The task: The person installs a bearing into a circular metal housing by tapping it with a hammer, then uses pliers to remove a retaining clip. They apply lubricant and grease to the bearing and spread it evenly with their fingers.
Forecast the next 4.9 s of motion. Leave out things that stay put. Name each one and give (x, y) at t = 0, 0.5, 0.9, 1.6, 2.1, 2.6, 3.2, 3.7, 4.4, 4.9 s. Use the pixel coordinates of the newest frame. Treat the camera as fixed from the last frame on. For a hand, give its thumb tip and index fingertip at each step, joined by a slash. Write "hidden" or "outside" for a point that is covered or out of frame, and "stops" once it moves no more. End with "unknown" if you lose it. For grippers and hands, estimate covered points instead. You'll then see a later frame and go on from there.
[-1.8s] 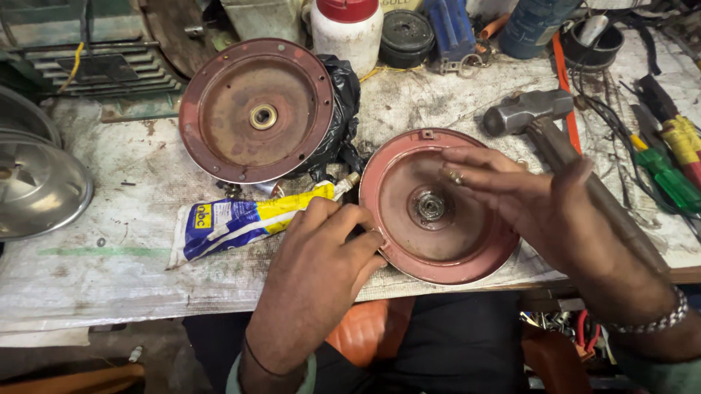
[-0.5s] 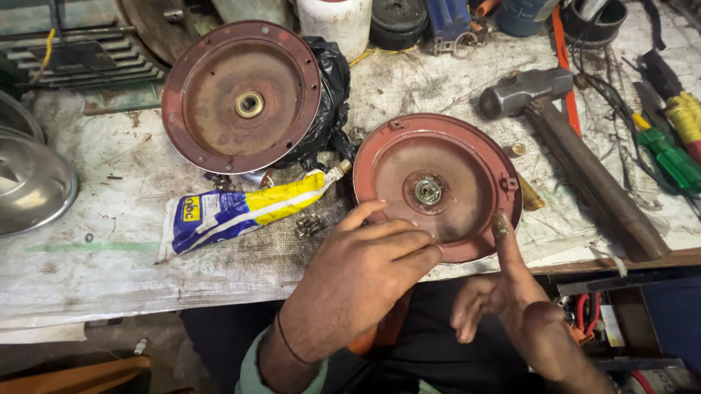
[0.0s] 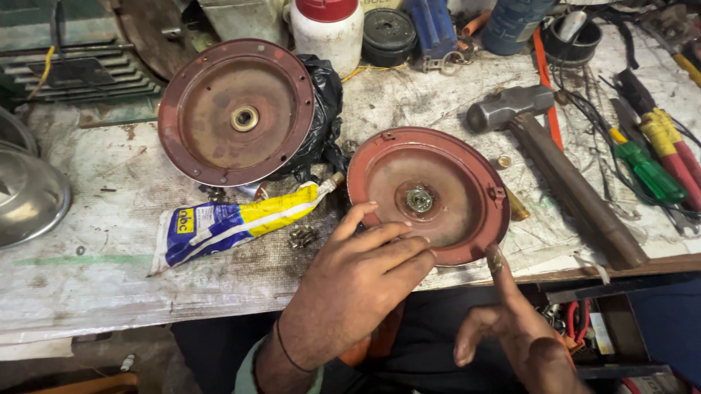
left hand: (411, 279)/(428, 257) (415, 274)/(433, 245) (422, 276)/(435, 246) (414, 266)/(430, 239) (417, 268)/(433, 237) (411, 286)/(428, 258) (412, 298)/(418, 283) (424, 302)/(422, 285) (419, 303)/(424, 284) (427, 305)/(428, 285)
right hand: (567, 349)/(494, 261) (478, 316)/(503, 209) (456, 334)/(507, 239) (457, 316)/(508, 217) (455, 305)/(524, 215) (501, 322)/(521, 224) (477, 312)/(481, 249) (465, 329)/(472, 268) (494, 313)/(493, 219) (459, 314)/(435, 213)

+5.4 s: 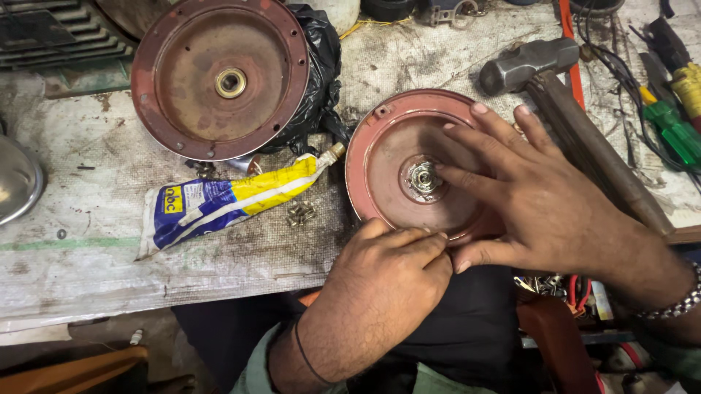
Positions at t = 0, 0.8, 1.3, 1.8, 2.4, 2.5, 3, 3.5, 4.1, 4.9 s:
left hand: (438, 276)/(436, 262) (422, 273)/(428, 244) (425, 285)/(429, 241) (402, 262)/(399, 229) (407, 264)/(393, 244) (405, 265)/(392, 243) (407, 267)/(394, 240) (408, 264)/(401, 240) (407, 260)/(401, 247) (403, 263)/(397, 222)
right hand: (463, 275)/(451, 173) (457, 299)/(447, 162) (475, 282)/(473, 157) (433, 253)/(451, 157) (443, 268)/(444, 164) (439, 274)/(442, 166) (445, 269)/(442, 153) (473, 277)/(451, 156) (453, 285)/(444, 153) (456, 294)/(453, 167)

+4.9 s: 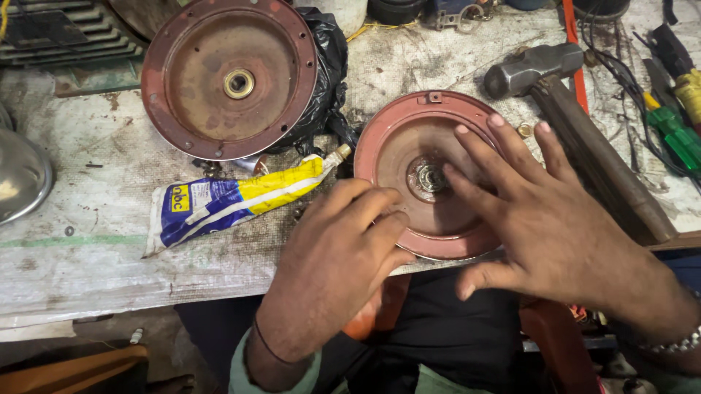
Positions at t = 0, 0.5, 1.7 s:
right hand: (460, 295)/(457, 169) (475, 303)/(453, 176) (441, 245)/(438, 141)

